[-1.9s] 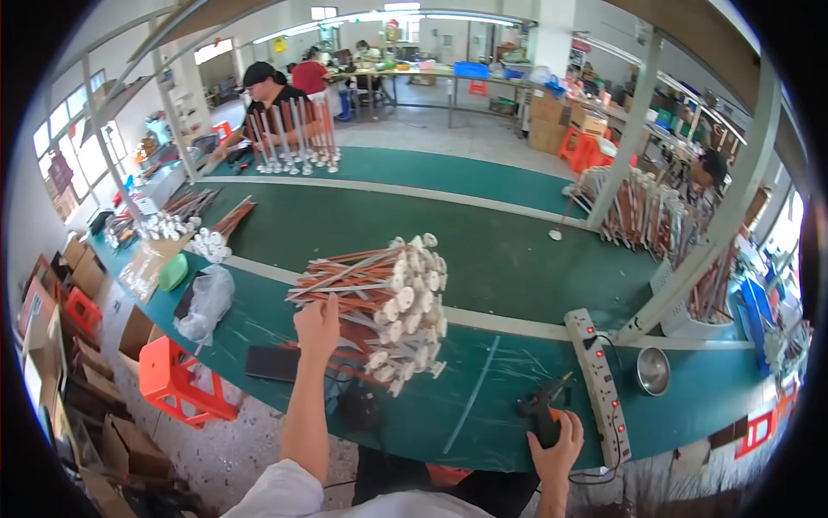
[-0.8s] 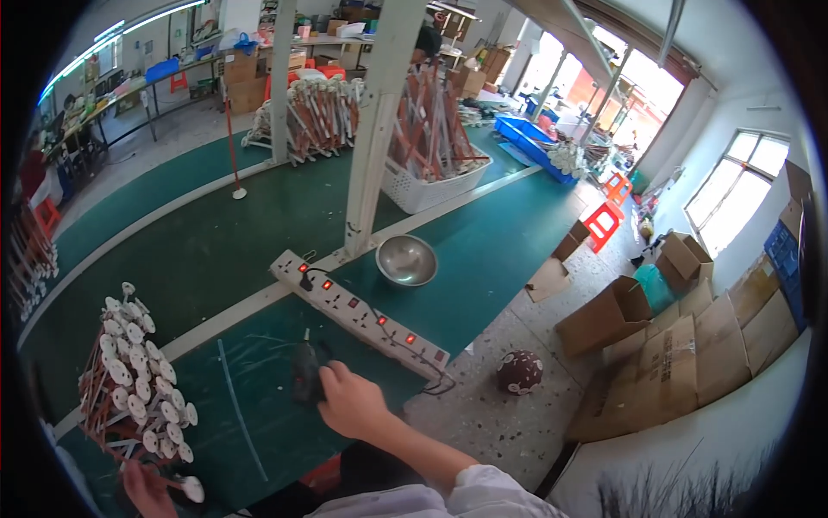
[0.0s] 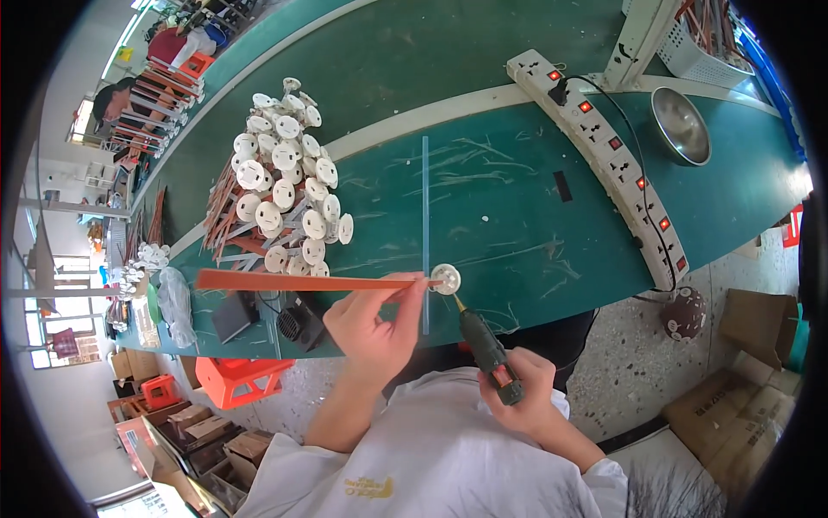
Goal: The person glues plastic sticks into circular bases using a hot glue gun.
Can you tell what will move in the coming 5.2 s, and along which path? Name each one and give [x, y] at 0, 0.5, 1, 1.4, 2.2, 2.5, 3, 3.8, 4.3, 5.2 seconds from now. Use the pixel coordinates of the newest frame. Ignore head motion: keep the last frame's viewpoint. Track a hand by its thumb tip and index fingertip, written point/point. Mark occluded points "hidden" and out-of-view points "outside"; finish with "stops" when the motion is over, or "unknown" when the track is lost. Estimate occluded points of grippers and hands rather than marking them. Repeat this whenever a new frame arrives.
dark green hot glue gun: [488, 350] [482, 338] [482, 337] [483, 339] [481, 342] [482, 341] [482, 339] [482, 334] [507, 335] [492, 338]
LED strip with white round base: [330, 282] [349, 260] [337, 304] [330, 308] [323, 304] [328, 304] [331, 303] [344, 271] [406, 227] [383, 207]
left hand: [415, 280]/[410, 273] [431, 275]/[427, 268] [437, 279]/[432, 276] [435, 280]/[430, 280] [435, 281]/[430, 281] [434, 281]/[430, 281] [434, 280]/[430, 283] [427, 288]/[445, 275] [458, 266]/[455, 263] [461, 268]/[454, 269]
right hand: [483, 378]/[488, 366] [476, 369]/[487, 357] [475, 367]/[489, 359] [474, 368]/[490, 362] [471, 370]/[488, 364] [473, 370]/[489, 364] [471, 368]/[487, 361] [477, 370]/[489, 351] [497, 366]/[508, 364] [484, 363]/[497, 359]

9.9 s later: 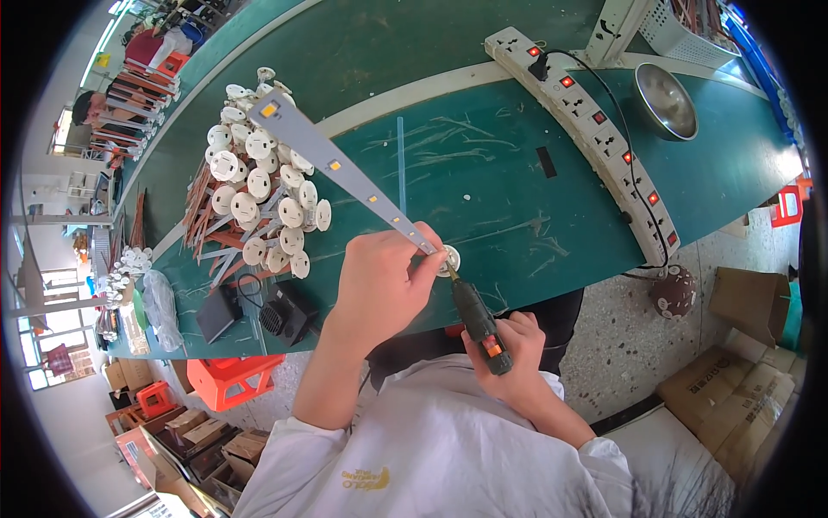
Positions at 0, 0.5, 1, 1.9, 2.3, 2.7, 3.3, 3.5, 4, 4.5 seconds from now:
dark green hot glue gun: [479, 322] [477, 326] [485, 311] [533, 228] [523, 227] [550, 212] [578, 202] [577, 200] [573, 208] [571, 198]
LED strip with white round base: [352, 179] [357, 180] [404, 232] outside outside outside stops
left hand: [444, 249]/[437, 253] [443, 250]/[436, 253] [433, 244]/[427, 245] outside outside outside [340, 277]/[332, 272] [384, 279]/[375, 272] [301, 273]/[291, 265] [209, 170]/[205, 150]
right hand: [472, 345]/[489, 344] [473, 343]/[485, 343] [483, 332]/[499, 335] [529, 294]/[524, 259] [539, 301]/[521, 266] [527, 248]/[525, 217] [574, 251]/[551, 223] [572, 251]/[553, 224] [568, 258]/[548, 227] [564, 242]/[549, 201]

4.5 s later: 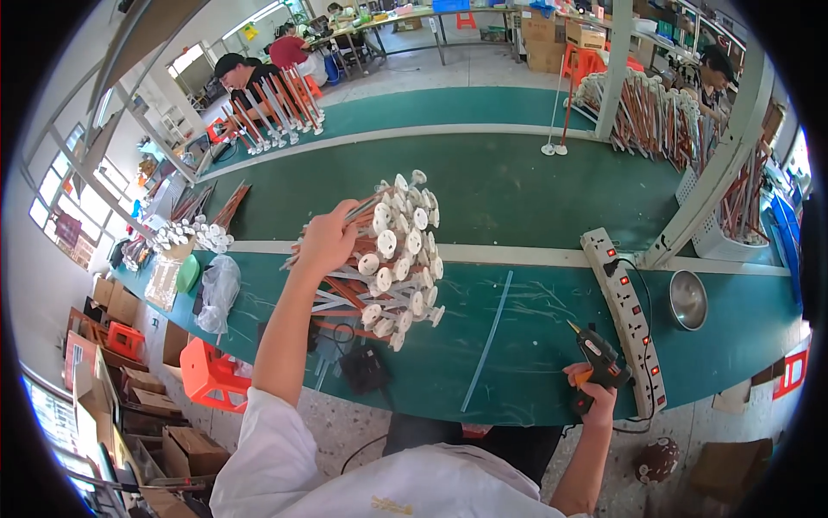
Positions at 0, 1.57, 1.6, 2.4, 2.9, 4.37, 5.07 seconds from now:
dark green hot glue gun: [599, 360] [519, 438] [518, 438] [503, 430] [503, 430] [500, 429] [511, 427]
LED strip with white round base: [356, 212] [441, 350] [424, 356] [422, 373] [424, 371] stops
left hand: [354, 227]/[356, 209] [503, 369]/[503, 364] [501, 370]/[501, 365] [501, 375]/[506, 369] stops
right hand: [585, 388]/[584, 359] [514, 454]/[521, 445] [513, 453]/[520, 445] [499, 450]/[511, 441] [501, 446]/[517, 447] [498, 446]/[514, 447] [504, 440]/[511, 438]

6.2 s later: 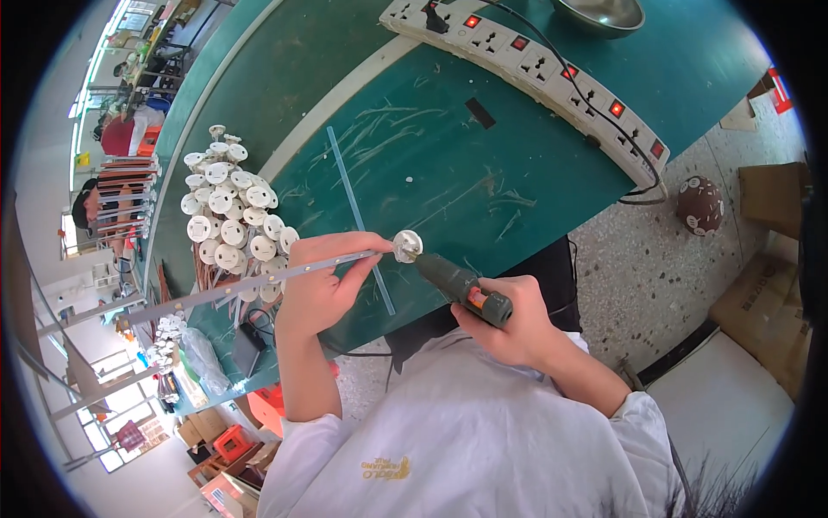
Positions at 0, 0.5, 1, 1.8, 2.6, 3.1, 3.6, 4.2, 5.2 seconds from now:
LED strip with white round base: [276, 277] [276, 276] [279, 282] [286, 286] [292, 286] [292, 284] [301, 305] [275, 233] [281, 229]
left hand: [375, 257]/[386, 246] [373, 256]/[382, 245] [378, 258]/[387, 246] [382, 256]/[387, 243] [385, 254]/[390, 240] [384, 251]/[384, 238] [393, 242]/[387, 236] stops
right hand: [461, 309]/[473, 309] [464, 309]/[476, 313] [463, 314]/[473, 313] [473, 325]/[483, 304] [471, 309]/[485, 304] [470, 314]/[485, 311] stops

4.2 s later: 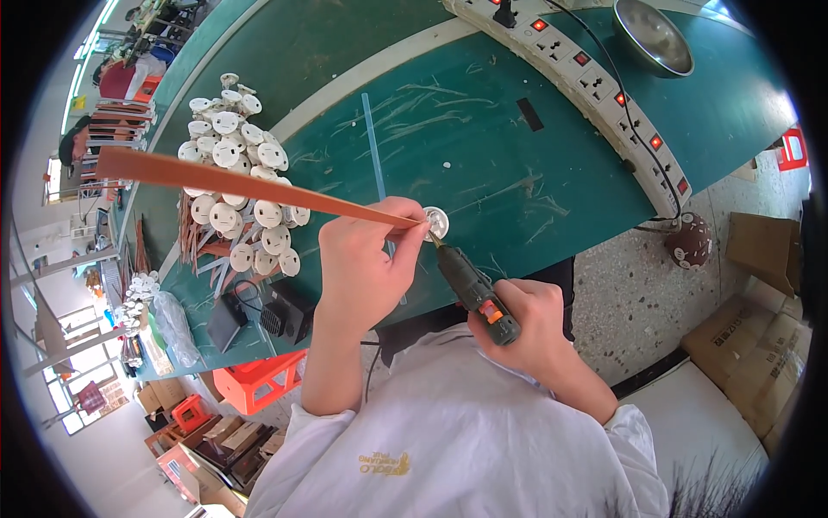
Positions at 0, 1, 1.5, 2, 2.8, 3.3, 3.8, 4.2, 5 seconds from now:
dark green hot glue gun: [475, 291] [474, 291] [475, 290] [475, 289] [477, 287] [475, 287] [495, 283] [493, 283] [481, 272]
LED strip with white round base: [291, 196] [298, 193] [300, 189] [301, 189] [302, 188] [312, 182] [314, 144] [321, 116] [321, 115]
right hand: [480, 313]/[501, 315] [481, 312]/[501, 313] [482, 312]/[502, 313] [482, 312]/[503, 314] [484, 311]/[502, 312] [483, 315]/[502, 312] [498, 310]/[502, 299] [490, 308]/[502, 305] [482, 299]/[503, 299]

